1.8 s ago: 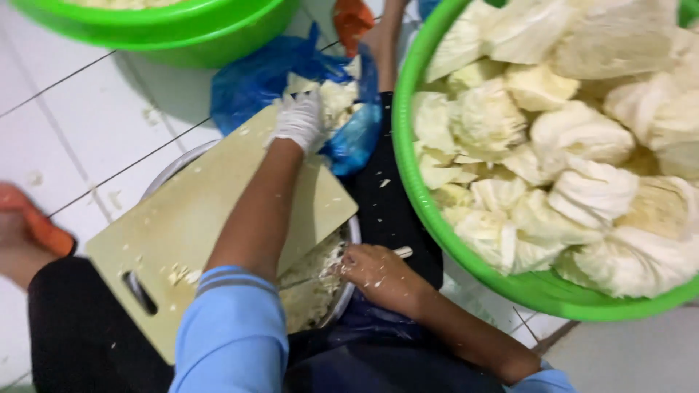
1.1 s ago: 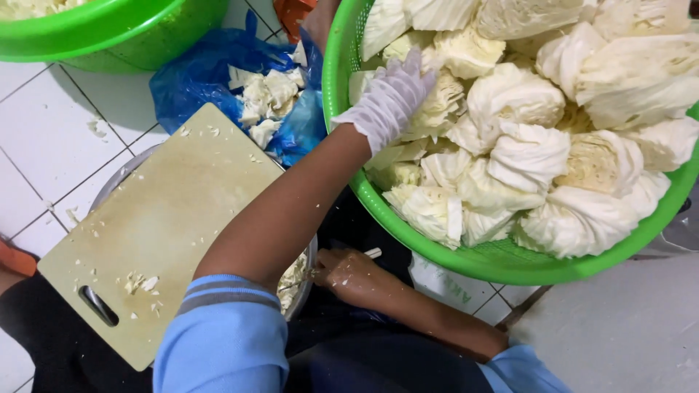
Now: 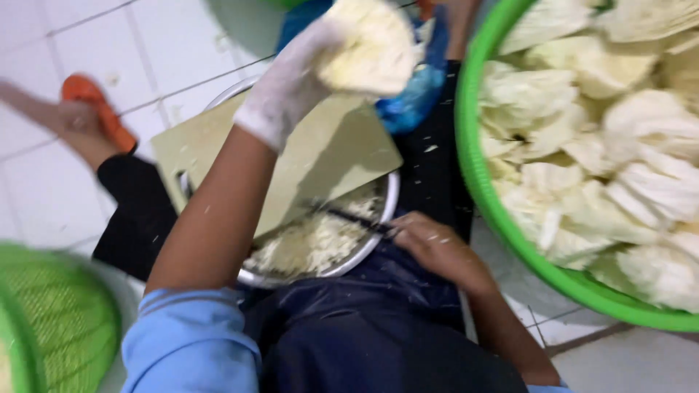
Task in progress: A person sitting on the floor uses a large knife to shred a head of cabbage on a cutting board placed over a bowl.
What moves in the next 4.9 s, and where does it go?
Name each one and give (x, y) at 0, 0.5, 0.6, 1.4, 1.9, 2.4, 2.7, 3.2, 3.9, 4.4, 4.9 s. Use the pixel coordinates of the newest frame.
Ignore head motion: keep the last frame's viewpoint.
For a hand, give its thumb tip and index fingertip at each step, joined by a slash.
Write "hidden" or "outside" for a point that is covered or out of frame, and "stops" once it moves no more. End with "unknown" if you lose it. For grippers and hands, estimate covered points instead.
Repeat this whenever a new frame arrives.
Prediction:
large kitchen knife: (358, 219) (255, 138) (233, 146) (322, 220) (320, 227) (293, 158) (272, 143) (201, 133) (337, 130) (256, 193) (257, 206)
beige cutting board: (286, 158) (286, 158) (286, 158) (286, 158) (286, 158) (286, 158) (286, 158) (286, 158) (267, 185) (259, 184) (259, 184)
cabbage chunk: (369, 46) (155, 181) (145, 191) (190, 177) (233, 166) (267, 164) (256, 159) (234, 174) (237, 213) (215, 202) (208, 207)
left hand: (355, 33)/(362, 19) (126, 179)/(146, 163) (113, 193)/(135, 172) (171, 163)/(182, 162) (227, 169)/(213, 135) (229, 158)/(229, 150) (267, 186)/(228, 143) (251, 198)/(214, 173) (257, 236)/(208, 204) (218, 201)/(168, 178) (220, 215)/(160, 193)
right hand: (398, 238)/(394, 226) (287, 162)/(285, 143) (269, 163)/(265, 147) (352, 230)/(339, 224) (355, 244)/(355, 222) (319, 209)/(326, 180) (298, 186)/(296, 162) (237, 175)/(240, 150) (354, 169)/(359, 150) (283, 228)/(289, 208) (302, 234)/(299, 220)

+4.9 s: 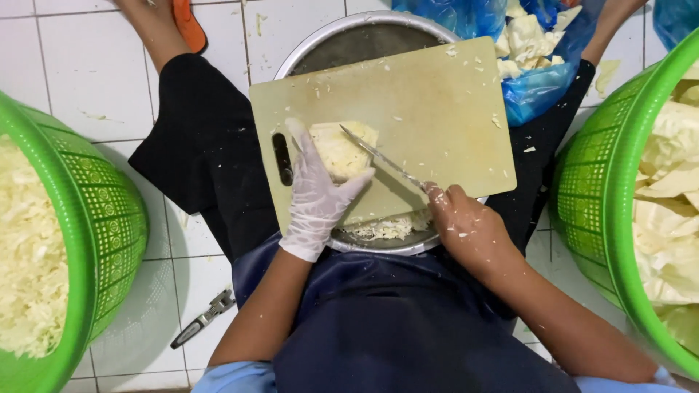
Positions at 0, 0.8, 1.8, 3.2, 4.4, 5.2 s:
large kitchen knife: (390, 163) (378, 159) (382, 141) (365, 130) (377, 171) (383, 159)
cabbage chunk: (344, 150) (353, 151) (357, 156) stops
left hand: (378, 166)/(303, 118) (374, 183)/(323, 123) (381, 187)/(327, 131) (385, 191)/(335, 138) (377, 188)/(328, 145) (367, 185)/(330, 145)
right hand: (436, 208)/(437, 192) (422, 207)/(420, 195) (418, 191)/(416, 167) (396, 176)/(397, 158) (418, 217)/(418, 200) (413, 209)/(418, 186)

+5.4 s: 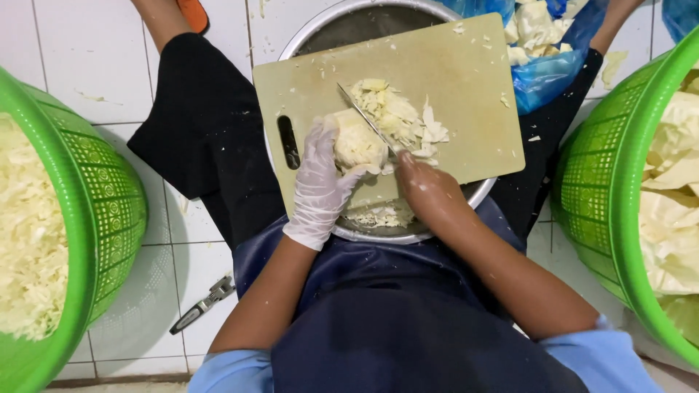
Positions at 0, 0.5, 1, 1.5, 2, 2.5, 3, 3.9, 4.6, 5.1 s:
large kitchen knife: (374, 127) (380, 133) (378, 133) (366, 127) (368, 124) (373, 117) (375, 145) (377, 126) (381, 158) (396, 139)
cabbage chunk: (357, 141) (357, 143) (359, 145) (357, 146) (368, 143) (355, 143) (348, 151) (346, 151) (349, 166) (351, 148)
left hand: (370, 168)/(335, 127) (376, 169)/(332, 129) (378, 172)/(333, 131) (374, 171)/(335, 131) (390, 175)/(347, 122) (377, 166)/(305, 113) (382, 181)/(320, 125) (342, 175)/(327, 165) (350, 181)/(316, 152) (352, 162)/(327, 129)
right hand: (400, 176)/(401, 155) (403, 182)/(411, 164) (405, 178)/(412, 163) (396, 175)/(399, 157) (395, 178)/(402, 155) (390, 173)/(396, 148) (410, 193)/(414, 175) (401, 181)/(403, 154) (403, 198)/(404, 174) (414, 193)/(418, 166)

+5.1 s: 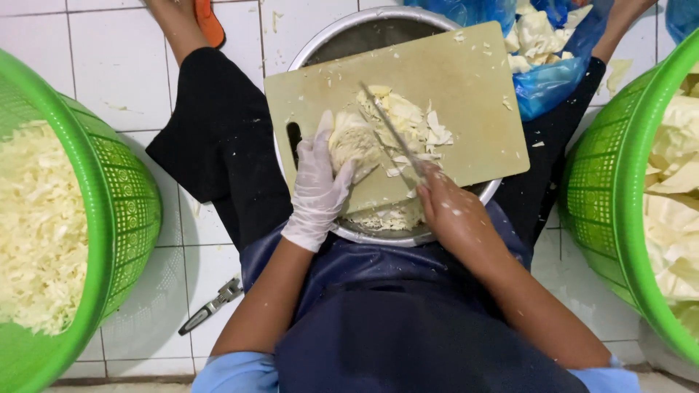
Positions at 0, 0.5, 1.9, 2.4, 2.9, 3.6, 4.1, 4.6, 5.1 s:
large kitchen knife: (398, 136) (368, 131) (373, 135) (370, 144) (366, 126) (359, 129) (390, 136) (379, 128) (371, 159)
cabbage chunk: (354, 145) (358, 151) (357, 150) (351, 153) (356, 149) (355, 157) (347, 159) (342, 128) (341, 142)
left hand: (355, 160)/(331, 127) (361, 172)/(335, 135) (358, 166)/(338, 132) (358, 168)/(335, 139) (354, 169)/(336, 140) (368, 174)/(338, 134) (357, 177)/(330, 135) (352, 145)/(317, 112) (360, 169)/(315, 112)
right hand: (415, 189)/(420, 163) (396, 184)/(398, 160) (400, 182)/(403, 160) (405, 201)/(407, 176) (390, 177)/(396, 155) (389, 170)/(389, 151) (406, 181)/(414, 162) (403, 184)/(406, 159) (398, 203)/(409, 192)

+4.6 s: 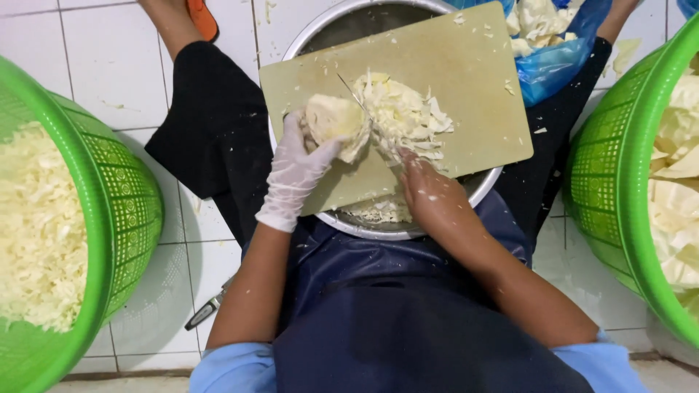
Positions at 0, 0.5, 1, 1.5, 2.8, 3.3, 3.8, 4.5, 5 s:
large kitchen knife: (375, 122) (367, 155) (361, 145) (354, 145) (352, 144) (349, 143) (354, 141) (350, 148) (365, 132)
cabbage chunk: (336, 124) (336, 138) (331, 138) (329, 156) (331, 149) (325, 149) (326, 157) (329, 154) (334, 161)
left hand: (347, 141)/(311, 109) (357, 165)/(309, 108) (358, 166)/(310, 115) (347, 184)/(314, 138) (359, 174)/(315, 128) (365, 173)/(318, 135) (343, 179)/(316, 138) (346, 173)/(311, 143) (349, 185)/(314, 147)
right hand: (401, 179)/(403, 154) (396, 198)/(406, 187) (389, 188)/(396, 170) (380, 184)/(387, 175) (378, 193)/(386, 175) (375, 193)/(384, 176) (379, 186)/(386, 169) (378, 193)/(385, 178) (390, 177)/(396, 162)

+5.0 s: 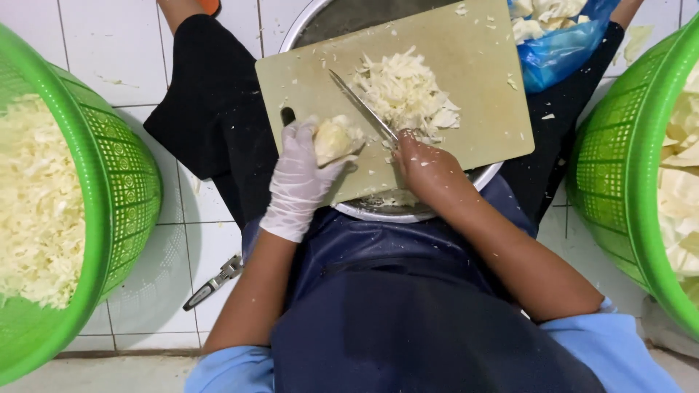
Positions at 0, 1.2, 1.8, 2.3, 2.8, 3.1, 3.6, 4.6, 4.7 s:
large kitchen knife: (370, 111) (354, 126) (349, 123) (352, 126) (351, 120) (345, 123) (429, 34) (427, 112) (422, 135)
cabbage chunk: (337, 140) (342, 142) (342, 145) (343, 146) (340, 141) (340, 143) (314, 85) (362, 105) (352, 120)
pile of shredded cabbage: (404, 96) (398, 100) (398, 100) (398, 100) (398, 100) (398, 100) (398, 100) (411, 138) (405, 158)
left hand: (352, 164)/(317, 125) (349, 168)/(321, 119) (356, 167)/(321, 123) (354, 164)/(321, 125) (351, 163)/(318, 125) (356, 160)/(317, 124) (340, 92)/(299, 67) (388, 116)/(364, 85) (374, 124)/(355, 95)
right hand: (394, 158)/(401, 144) (396, 170)/(396, 160) (382, 167)/(386, 159) (385, 165)/(391, 155) (383, 161)/(387, 149) (378, 171)/(380, 159) (460, 74)/(460, 55) (462, 131)/(462, 125) (460, 150)/(460, 146)

